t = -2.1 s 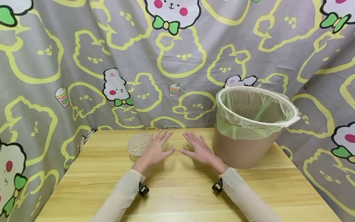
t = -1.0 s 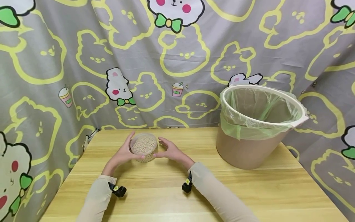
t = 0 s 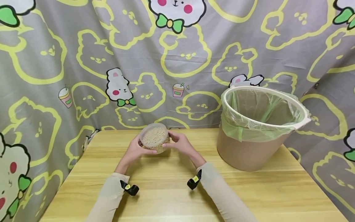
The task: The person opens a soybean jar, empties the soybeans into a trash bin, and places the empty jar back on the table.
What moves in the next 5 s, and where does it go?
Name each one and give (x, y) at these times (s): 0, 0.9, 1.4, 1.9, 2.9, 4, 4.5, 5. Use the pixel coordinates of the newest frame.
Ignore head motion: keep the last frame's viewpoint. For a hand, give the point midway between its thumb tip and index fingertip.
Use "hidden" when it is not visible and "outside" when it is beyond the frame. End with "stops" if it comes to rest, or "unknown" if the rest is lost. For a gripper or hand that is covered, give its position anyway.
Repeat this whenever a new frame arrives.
clear plastic jar: (154, 139) (184, 117) (182, 119) (187, 120) (186, 125) (155, 118) (157, 119) (157, 119)
round clear plastic lid: (154, 135) (183, 115) (182, 117) (187, 118) (187, 123) (188, 132) (191, 151) (193, 154)
soybeans: (155, 138) (184, 117) (182, 119) (187, 120) (187, 124) (155, 116) (157, 116) (157, 117)
left hand: (152, 140) (180, 119) (180, 121) (184, 123) (185, 128) (152, 117) stops
right hand: (164, 138) (193, 121) (193, 120) (190, 116) (186, 123) (187, 133) (191, 150) (194, 156)

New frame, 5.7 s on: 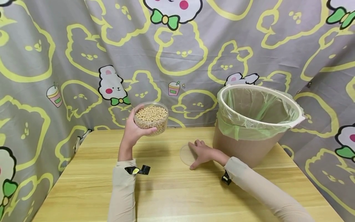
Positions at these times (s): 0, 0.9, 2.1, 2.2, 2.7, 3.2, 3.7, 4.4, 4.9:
clear plastic jar: (151, 119) (155, 120) (184, 102) (186, 99) (195, 88) (206, 87) (213, 83) (215, 83) (216, 82)
soybeans: (151, 117) (155, 118) (185, 100) (186, 98) (196, 89) (206, 88) (215, 86) (219, 89) (220, 89)
left hand: (149, 117) (152, 118) (183, 98) (184, 95) (194, 85) (206, 84) (213, 81) (216, 81) (218, 81)
right hand: (190, 156) (220, 106) (228, 110) stops

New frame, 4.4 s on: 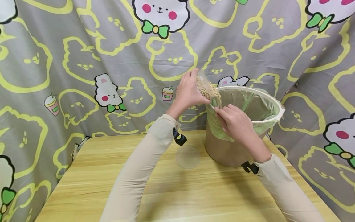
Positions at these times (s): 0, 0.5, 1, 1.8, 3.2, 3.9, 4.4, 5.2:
clear plastic jar: (204, 86) (205, 86) (206, 86) (208, 86) (210, 86) (212, 86) (214, 86) (216, 87)
soybeans: (208, 92) (209, 92) (210, 92) (211, 94) (212, 95) stops
left hand: (205, 85) (207, 85) (207, 84) (209, 84) (212, 86) (212, 85) stops

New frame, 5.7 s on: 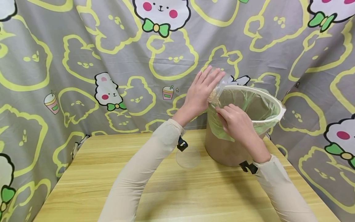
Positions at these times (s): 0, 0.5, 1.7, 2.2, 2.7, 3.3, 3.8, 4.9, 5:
clear plastic jar: (218, 88) (220, 89) (226, 92) (225, 92) (225, 92) (224, 91) (218, 89) (179, 95) (175, 99)
left hand: (213, 82) (217, 81) (226, 82) (223, 82) (223, 83) (222, 83) (216, 79) (176, 96) (172, 100)

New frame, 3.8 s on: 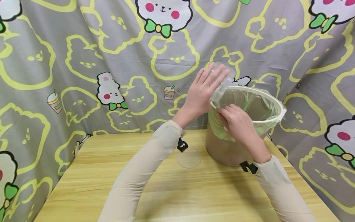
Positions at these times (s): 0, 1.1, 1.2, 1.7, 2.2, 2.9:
clear plastic jar: (220, 89) (181, 95) (176, 98) (160, 120) (148, 136) (144, 145)
left hand: (218, 80) (178, 96) (173, 100) (156, 121) (145, 136) (138, 144)

